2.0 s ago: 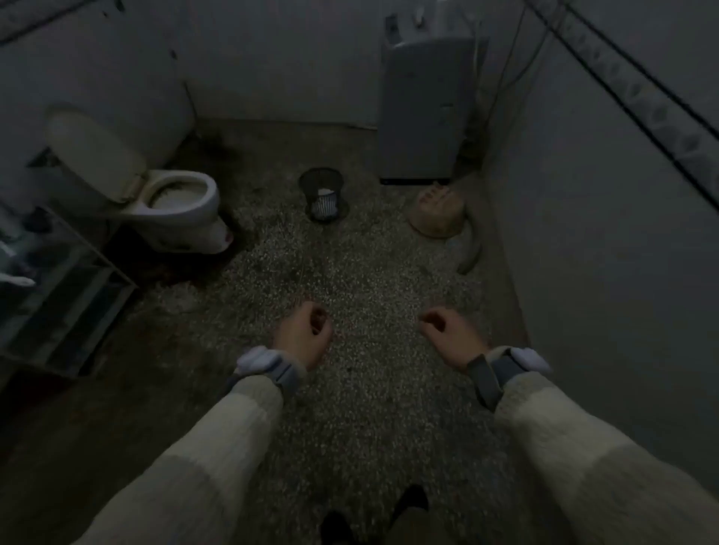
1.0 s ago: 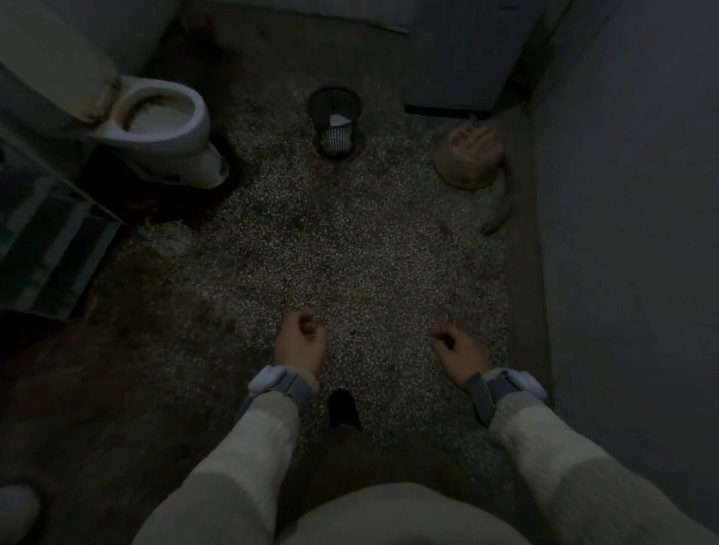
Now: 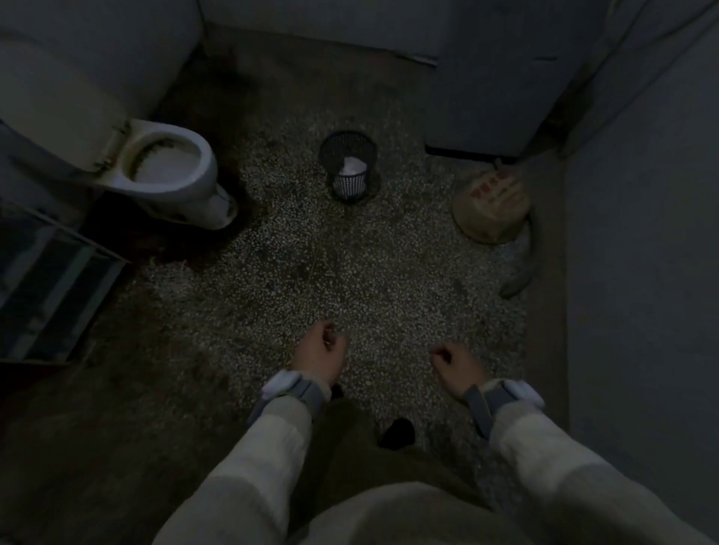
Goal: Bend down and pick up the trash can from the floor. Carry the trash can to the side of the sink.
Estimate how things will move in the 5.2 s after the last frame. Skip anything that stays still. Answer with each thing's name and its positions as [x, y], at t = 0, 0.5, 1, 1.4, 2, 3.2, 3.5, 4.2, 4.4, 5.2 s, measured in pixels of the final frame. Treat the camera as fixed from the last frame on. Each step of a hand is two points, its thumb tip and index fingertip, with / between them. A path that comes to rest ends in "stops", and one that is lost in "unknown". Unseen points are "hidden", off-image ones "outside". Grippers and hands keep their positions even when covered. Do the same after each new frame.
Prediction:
dark plastic mesh trash can: [348, 164] [348, 164] [348, 164] [348, 164] [348, 164] [348, 164] [348, 164] [349, 165] [349, 166] [348, 115]
left hand: [346, 331]/[334, 324] [308, 229]/[305, 231] [325, 179]/[324, 182] [329, 138]/[328, 145] [296, 84]/[295, 91] [340, 137]/[334, 138] [330, 151]/[319, 156] [325, 152]/[319, 156] [324, 151]/[320, 157] [314, 94]/[311, 95]
right hand: [433, 359]/[429, 356] [398, 266]/[394, 271] [416, 199]/[412, 203] [421, 161]/[419, 172] [384, 108]/[384, 118] [371, 145]/[373, 148] [365, 146]/[375, 153] [368, 146]/[374, 151] [373, 147]/[377, 151] [384, 91]/[387, 95]

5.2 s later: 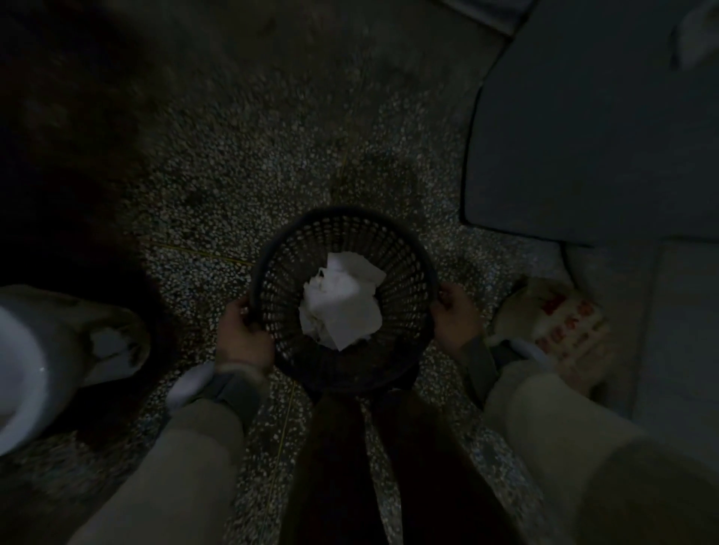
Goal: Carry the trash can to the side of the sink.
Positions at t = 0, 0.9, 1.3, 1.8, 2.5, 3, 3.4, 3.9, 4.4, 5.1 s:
dark plastic mesh trash can: [343, 301] [323, 342] [321, 350] [259, 337] [271, 366] [258, 523] outside outside outside outside
left hand: [260, 324]/[253, 302] [45, 484]/[65, 397] outside/[22, 428] outside outside outside outside outside outside outside
right hand: [434, 300]/[438, 286] [535, 335]/[516, 294] [534, 338]/[510, 305] [459, 317]/[429, 293] [463, 297]/[432, 276] [386, 415]/[355, 387] outside outside outside outside

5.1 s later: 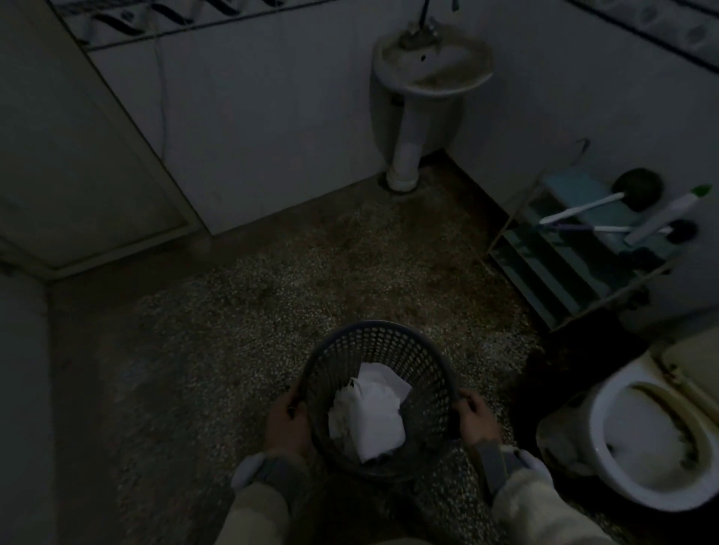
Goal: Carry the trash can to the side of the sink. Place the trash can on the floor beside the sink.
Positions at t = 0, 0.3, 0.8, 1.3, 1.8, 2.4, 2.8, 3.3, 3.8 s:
dark plastic mesh trash can: [379, 401] [345, 348] [342, 289] [353, 225] [336, 173] [338, 138] [340, 127] [329, 135] [338, 180]
left hand: [305, 405]/[304, 385] [274, 350]/[273, 335] [283, 290]/[280, 282] [300, 227]/[295, 225] [288, 171]/[286, 170] [296, 134]/[293, 136] [304, 127]/[300, 129] [297, 136]/[294, 140] [313, 184]/[310, 185]
right hand: [454, 399]/[451, 392] [416, 350]/[416, 343] [404, 286]/[404, 283] [404, 222]/[403, 222] [384, 173]/[382, 171] [380, 135]/[380, 139] [379, 121]/[379, 125] [363, 131]/[365, 136] [368, 174]/[373, 178]

